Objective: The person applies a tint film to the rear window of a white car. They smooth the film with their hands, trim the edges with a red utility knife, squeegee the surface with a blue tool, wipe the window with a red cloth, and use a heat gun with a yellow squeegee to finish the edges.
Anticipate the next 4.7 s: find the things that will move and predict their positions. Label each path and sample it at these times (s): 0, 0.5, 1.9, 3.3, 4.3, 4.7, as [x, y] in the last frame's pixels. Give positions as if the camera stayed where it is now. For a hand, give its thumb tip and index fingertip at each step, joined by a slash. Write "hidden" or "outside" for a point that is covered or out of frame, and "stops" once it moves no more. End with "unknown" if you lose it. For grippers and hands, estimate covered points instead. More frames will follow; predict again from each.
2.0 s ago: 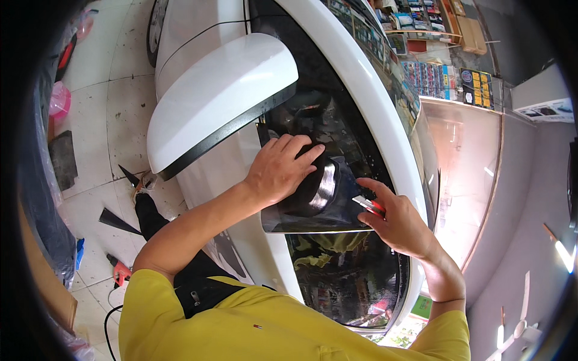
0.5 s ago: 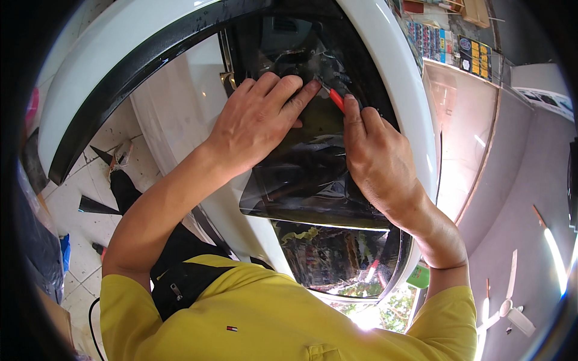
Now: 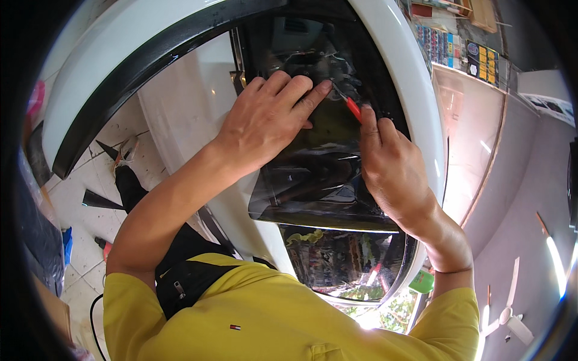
dark tint film sheet: [318, 167] [321, 159] [320, 159] [400, 194] [353, 262] [355, 265]
red utility knife: [353, 108] [391, 101] [282, 74] [465, 233] [381, 291] [373, 305]
left hand: [297, 123]/[326, 85] [305, 119]/[345, 100] [291, 148]/[310, 115] [373, 242]/[393, 183] [337, 153]/[339, 138] [337, 111]/[340, 98]
right hand: [373, 145]/[367, 105] [397, 125]/[393, 102] [310, 85]/[301, 70] [459, 221]/[452, 219] [375, 292]/[383, 289] [370, 303]/[373, 303]

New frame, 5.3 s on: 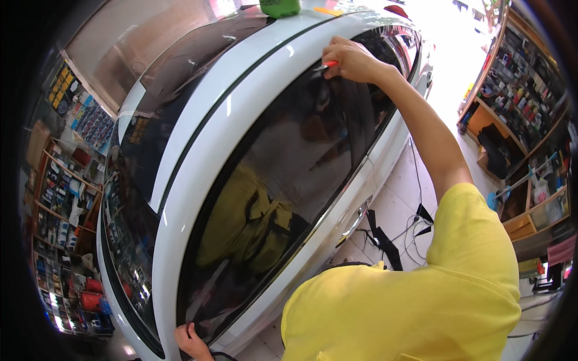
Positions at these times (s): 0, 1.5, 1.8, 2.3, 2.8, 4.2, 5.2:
dark tint film sheet: [275, 185] [270, 173] [262, 177] [259, 194] [278, 168] [281, 187] [241, 208]
red utility knife: [331, 64] [335, 150] [301, 20] [305, 23] stops
blue squeegee with green blade: hidden outside outside outside outside hidden [271, 236]
left hand: [190, 324]/[187, 327] [182, 317]/[175, 318] [185, 318]/[176, 321] [186, 324]/[179, 327] [183, 325]/[169, 327] [191, 307]/[172, 310] [191, 326]/[185, 326]
right hand: [329, 77]/[329, 69] [328, 140]/[336, 116] [296, 29]/[303, 22] outside [367, 8]/[367, 4] unknown

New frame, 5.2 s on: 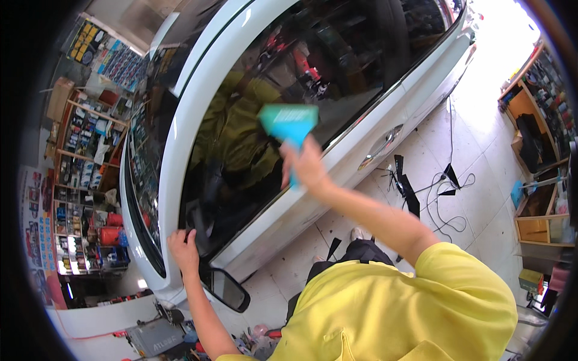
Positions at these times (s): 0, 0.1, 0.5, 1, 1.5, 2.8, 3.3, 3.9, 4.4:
dark tint film sheet: [266, 117] [254, 127] [250, 167] [257, 135] [241, 162] [250, 151] [295, 87] stops
blue squeegee with green blade: [290, 128] [328, 76] [308, 72] [227, 190] [231, 176] [226, 256] [232, 165] [372, 19] [379, 112]
left hand: [194, 233]/[188, 233] [198, 241]/[191, 241] [194, 259]/[188, 263] [194, 243]/[191, 244] [195, 252]/[193, 254] [190, 252]/[192, 259] [236, 219]/[235, 223] [317, 184]/[314, 188] [334, 178]/[329, 180]
right hand: [283, 143]/[287, 143] [318, 86]/[315, 92] [298, 70]/[294, 79] [218, 203]/[227, 200] [223, 184]/[228, 183] [236, 267]/[244, 259] [261, 168]/[256, 157] [382, 31]/[386, 30] [380, 125]/[382, 125]

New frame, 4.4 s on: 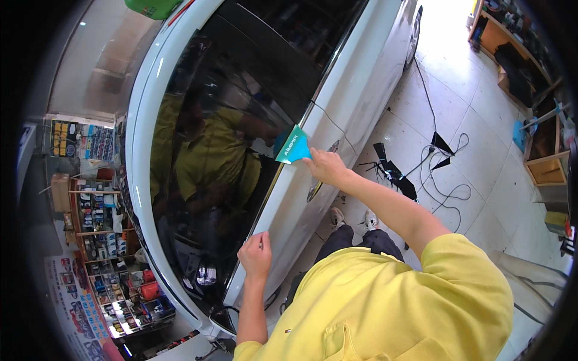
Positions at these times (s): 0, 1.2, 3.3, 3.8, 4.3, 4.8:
blue squeegee with green blade: [296, 148] [136, 56] [144, 46] stops
red cloth: hidden outside outside outside outside [430, 202]
left hand: [266, 233]/[264, 235] [291, 194]/[293, 190] [454, 10]/[450, 13] [488, 93]/[483, 98] [504, 151]/[503, 155] [455, 208]/[422, 209]
right hand: [304, 159]/[311, 153] [146, 51]/[150, 45] [469, 23]/[471, 25] outside outside [452, 171]/[438, 187]

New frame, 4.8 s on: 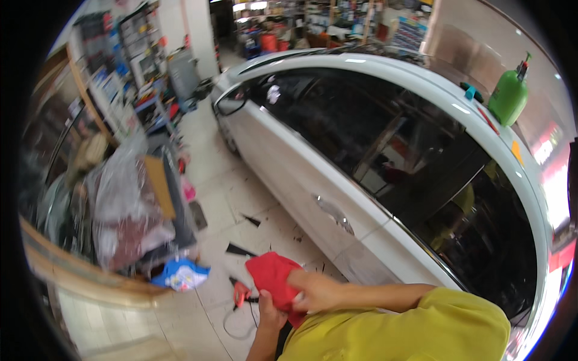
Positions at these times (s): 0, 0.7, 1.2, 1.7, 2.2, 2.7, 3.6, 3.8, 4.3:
red cloth: [275, 280] [240, 80] [311, 59] [286, 62] [270, 66] [273, 54] [289, 60] [340, 39] [273, 70]
black windshield wiper: hidden [263, 67] [263, 67] [263, 67] [263, 67] [263, 67] [285, 59] [284, 48] [245, 40]
left hand: [262, 295]/[273, 271] [243, 67]/[245, 61] [308, 60]/[314, 60] [287, 64]/[292, 58] [275, 61]/[278, 60] [272, 57]/[280, 53] [280, 61]/[283, 57] [275, 55]/[277, 51] [250, 49]/[246, 42]
right hand: [296, 300]/[288, 282] [311, 63]/[309, 61] [354, 49]/[357, 44] [363, 53]/[371, 50] [374, 59]/[379, 51] [275, 56]/[286, 55] [286, 60]/[290, 58] [354, 41]/[362, 41] [269, 64]/[271, 62]

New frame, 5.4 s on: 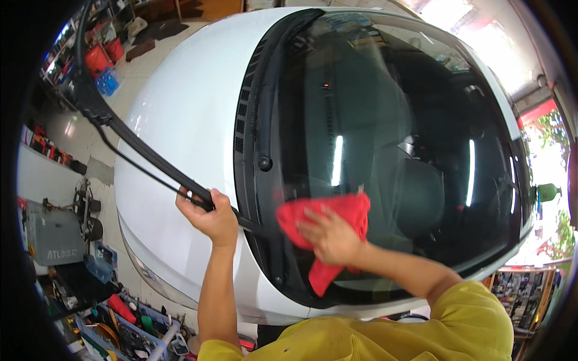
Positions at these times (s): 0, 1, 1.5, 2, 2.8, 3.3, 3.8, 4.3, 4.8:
red cloth: [325, 230] [329, 274] [150, 323] [59, 234] [130, 78] [210, 9] [276, 3] [360, 20] [370, 24]
black windshield wiper: [135, 144] [139, 84] stops
left hand: [212, 190]/[183, 184] [182, 258]/[171, 238] [133, 325]/[135, 311] [52, 232]/[60, 224] [94, 80]/[98, 80] [147, 35]/[148, 37] outside outside [372, 3]/[374, 4]
right hand: [317, 244]/[303, 227] [309, 285]/[306, 275] [147, 314]/[140, 303] [58, 244]/[63, 229] [134, 71]/[138, 73] [213, 5]/[217, 8] outside/[289, 2] [360, 17]/[368, 19] [368, 23]/[375, 26]

